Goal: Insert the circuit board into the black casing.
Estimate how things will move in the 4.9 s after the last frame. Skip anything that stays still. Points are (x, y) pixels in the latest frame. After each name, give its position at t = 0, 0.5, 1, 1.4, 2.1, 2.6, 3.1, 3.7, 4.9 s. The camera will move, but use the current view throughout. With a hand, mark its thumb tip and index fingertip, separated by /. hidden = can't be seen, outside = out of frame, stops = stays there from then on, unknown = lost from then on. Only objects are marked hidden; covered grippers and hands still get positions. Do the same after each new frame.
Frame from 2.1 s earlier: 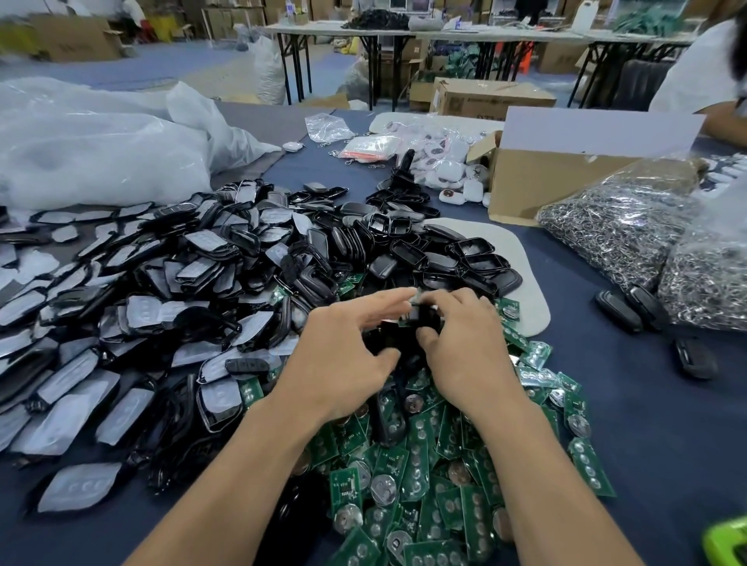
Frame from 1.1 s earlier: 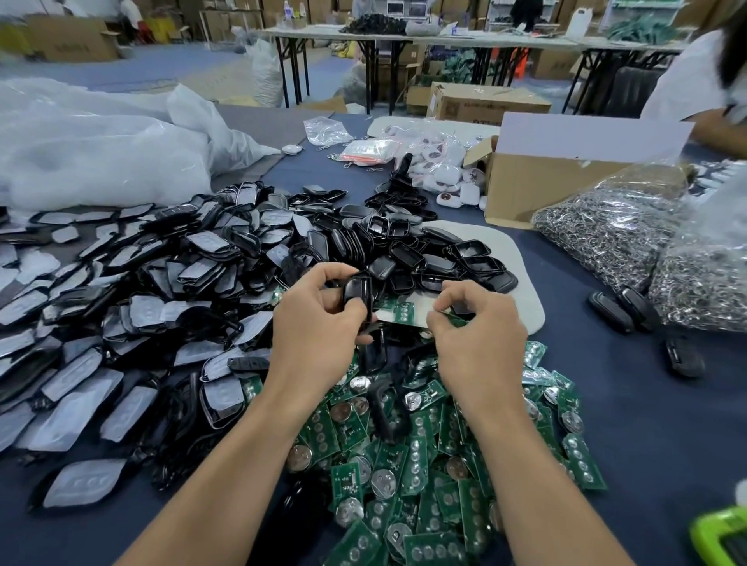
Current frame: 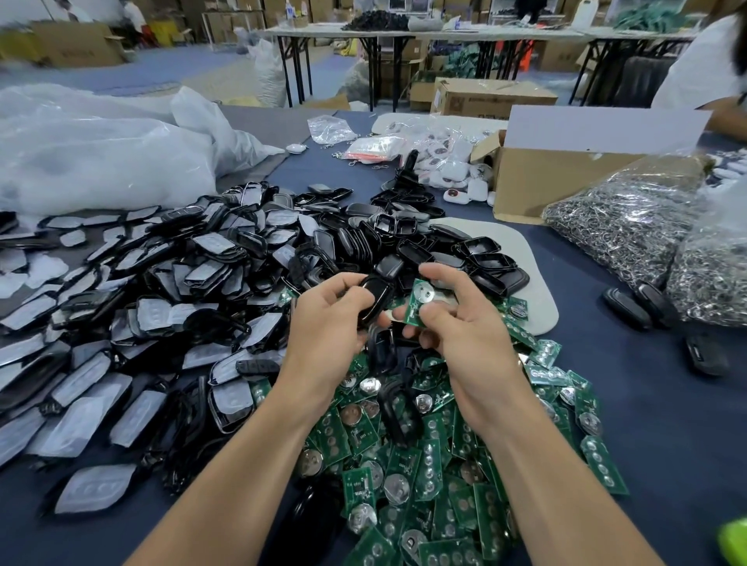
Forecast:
black key fob casing: (373, 299) (386, 289) (390, 298) (398, 308) (401, 313) (399, 319) (398, 318) (403, 318) (161, 278)
green circuit board: (425, 301) (431, 301) (419, 288) (412, 308) (409, 315) (404, 322) (399, 320) (403, 322) (161, 278)
left hand: (366, 295)/(386, 294) (376, 312)/(378, 291) (381, 306)/(390, 298) (390, 318)/(405, 304) (393, 322)/(414, 310) (396, 321)/(408, 314) (392, 319)/(404, 311) (399, 329)/(416, 307) (187, 285)/(152, 265)
right hand: (423, 308)/(416, 277) (422, 307)/(415, 286) (427, 296)/(440, 259) (425, 303)/(426, 298) (422, 309)/(420, 309) (415, 312)/(417, 314) (413, 307)/(424, 317) (412, 315)/(407, 300) (294, 321)/(270, 321)

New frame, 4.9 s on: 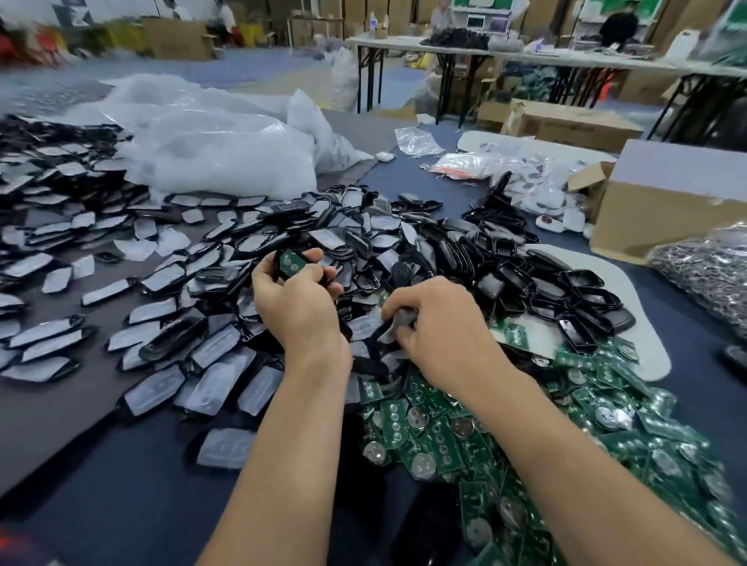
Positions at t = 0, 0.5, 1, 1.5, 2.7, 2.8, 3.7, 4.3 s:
black key fob casing: (292, 265) (301, 262) (295, 274) (299, 271) (467, 310) (452, 301) (456, 304) (476, 316)
green circuit board: (292, 265) (302, 263) (295, 275) (299, 272) (468, 311) (452, 302) (456, 305) (476, 317)
black cover with grey button pad: hidden hidden hidden (358, 293) (513, 338) (502, 328) (516, 322) (526, 364)
left hand: (312, 274)/(287, 252) (324, 279)/(308, 249) (316, 283)/(309, 259) (322, 283)/(320, 259) (498, 328)/(503, 325) (484, 323)/(488, 318) (487, 323)/(501, 305) (515, 340)/(524, 328)
right hand: (403, 324)/(381, 320) (404, 354)/(405, 325) (355, 244)/(328, 223) (387, 304)/(345, 283) (533, 336)/(517, 307) (533, 336)/(541, 280) (525, 338)/(530, 326) (538, 379)/(496, 354)

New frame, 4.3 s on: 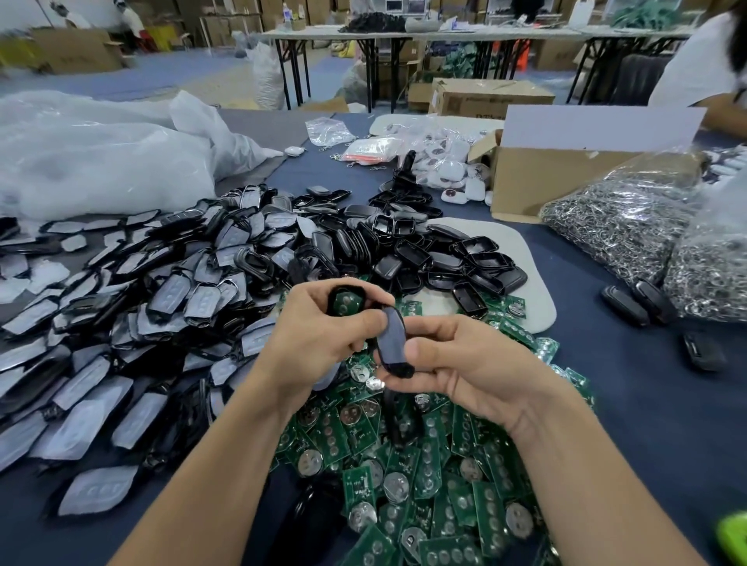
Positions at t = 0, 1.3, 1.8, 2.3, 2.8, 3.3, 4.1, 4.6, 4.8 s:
black key fob casing: (345, 302) (384, 310) (388, 307) (393, 308) (386, 308) (387, 314) (395, 312) (387, 311) (388, 320)
black cover with grey button pad: (393, 341) (391, 308) (393, 305) (399, 307) (390, 306) (389, 312) (398, 310) (389, 309) (389, 317)
left hand: (387, 319)/(393, 306) (379, 302)/(374, 289) (386, 301)/(389, 282) (381, 305)/(385, 280) (393, 305)/(399, 287) (403, 329)/(396, 288) (375, 306)/(387, 289) (383, 309)/(390, 292) (391, 318)/(396, 297)
right hand: (397, 354)/(371, 337) (377, 335)/(388, 300) (385, 328)/(392, 291) (391, 332)/(393, 296) (384, 330)/(384, 298) (382, 347)/(378, 310) (395, 324)/(387, 294) (394, 316)/(386, 295) (397, 323)/(388, 301)

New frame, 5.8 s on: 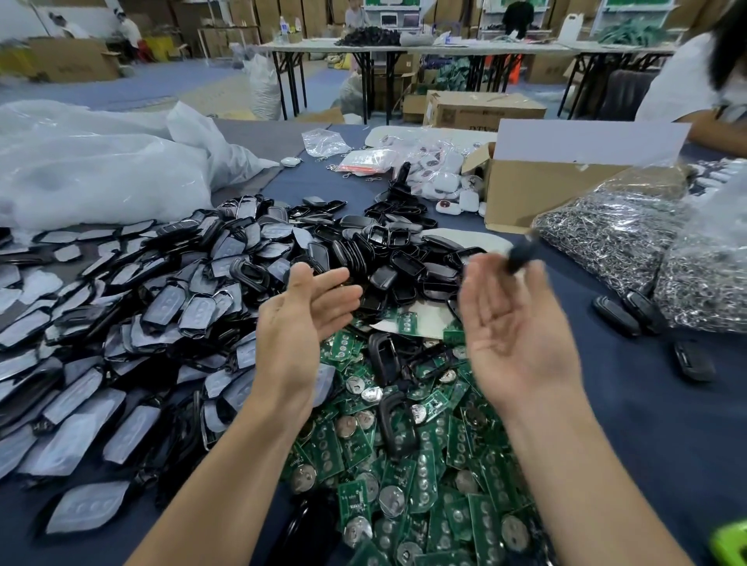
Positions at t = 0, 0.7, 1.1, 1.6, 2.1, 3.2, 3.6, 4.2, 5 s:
black key fob casing: (522, 252) (564, 275) stops
black cover with grey button pad: (522, 252) (564, 274) stops
black key fob casing: hidden hidden hidden hidden (414, 334) (381, 303) (382, 313) (374, 309) (382, 305)
green circuit board: hidden hidden hidden hidden hidden (430, 318) (416, 306) (398, 308) (412, 318)
left hand: (294, 266)/(348, 275) (392, 359)/(388, 286) (340, 325)/(352, 267) (351, 321)/(375, 307) (394, 350)/(413, 289) (390, 332)/(376, 286) (380, 318)/(375, 291) (399, 320)/(372, 275) (373, 312)/(377, 300)
right hand: (520, 266)/(486, 258) (429, 338)/(429, 341) (413, 336)/(425, 347) (439, 314)/(435, 279) (411, 309)/(387, 313) (431, 308)/(438, 315) (417, 318)/(428, 306) (398, 321)/(408, 318) (415, 313)/(423, 300)

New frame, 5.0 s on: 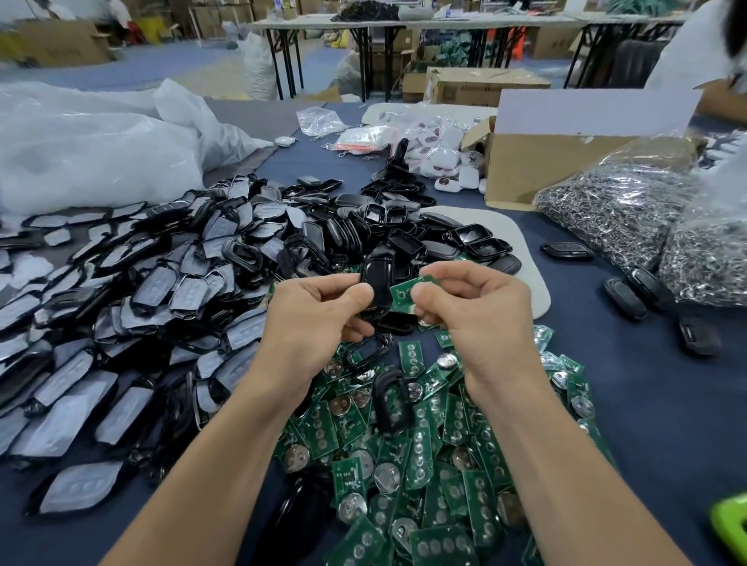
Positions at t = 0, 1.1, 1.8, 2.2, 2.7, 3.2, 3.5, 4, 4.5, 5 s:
black key fob casing: (377, 284) (392, 296) (363, 291) (148, 259) (169, 262) (327, 290) (329, 287) (298, 271) (341, 291) (313, 275)
green circuit board: (407, 295) (398, 298) (368, 290) (146, 258) (167, 260) (325, 284) (329, 278) (298, 270) (306, 272) (314, 275)
black cover with grey button pad: hidden hidden hidden hidden (277, 293) (373, 281) (373, 288) (353, 274) (391, 274) (387, 281)
left hand: (368, 290)/(371, 278) (383, 313)/(391, 292) (361, 303)/(373, 273) (166, 269)/(168, 263) (180, 270)/(184, 266) (331, 296)/(340, 292) (344, 304)/(353, 296) (336, 278)/(325, 266) (367, 300)/(376, 275) (344, 280)/(354, 272)
right hand: (410, 291)/(418, 277) (392, 300)/(401, 270) (384, 306)/(385, 284) (296, 305)/(268, 317) (290, 304)/(271, 309) (375, 298)/(373, 291) (374, 306)/(375, 296) (390, 295)/(386, 297) (379, 282)/(366, 278) (387, 287)/(375, 278)

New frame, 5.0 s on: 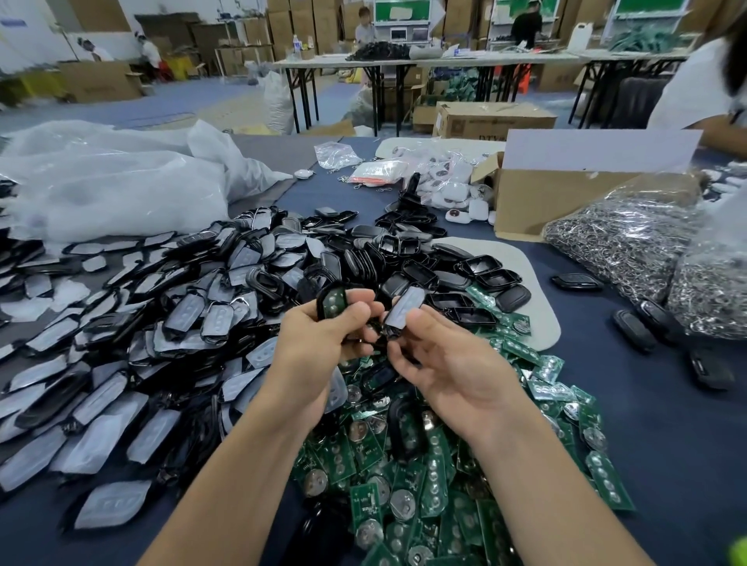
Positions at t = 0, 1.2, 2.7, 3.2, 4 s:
black key fob casing: (333, 303) (371, 330) (387, 340) (386, 340) (387, 322)
green circuit board: (334, 303) (372, 330) hidden hidden hidden
black cover with grey button pad: (403, 310) (391, 329) (393, 339) (388, 338) (388, 318)
left hand: (361, 308)/(371, 301) (374, 321)/(383, 309) (385, 314)/(384, 306) (374, 321)/(388, 313) (380, 319)/(389, 300)
right hand: (404, 317)/(391, 307) (382, 339)/(380, 324) (381, 356)/(367, 311) (397, 335)/(390, 322) (389, 329)/(386, 308)

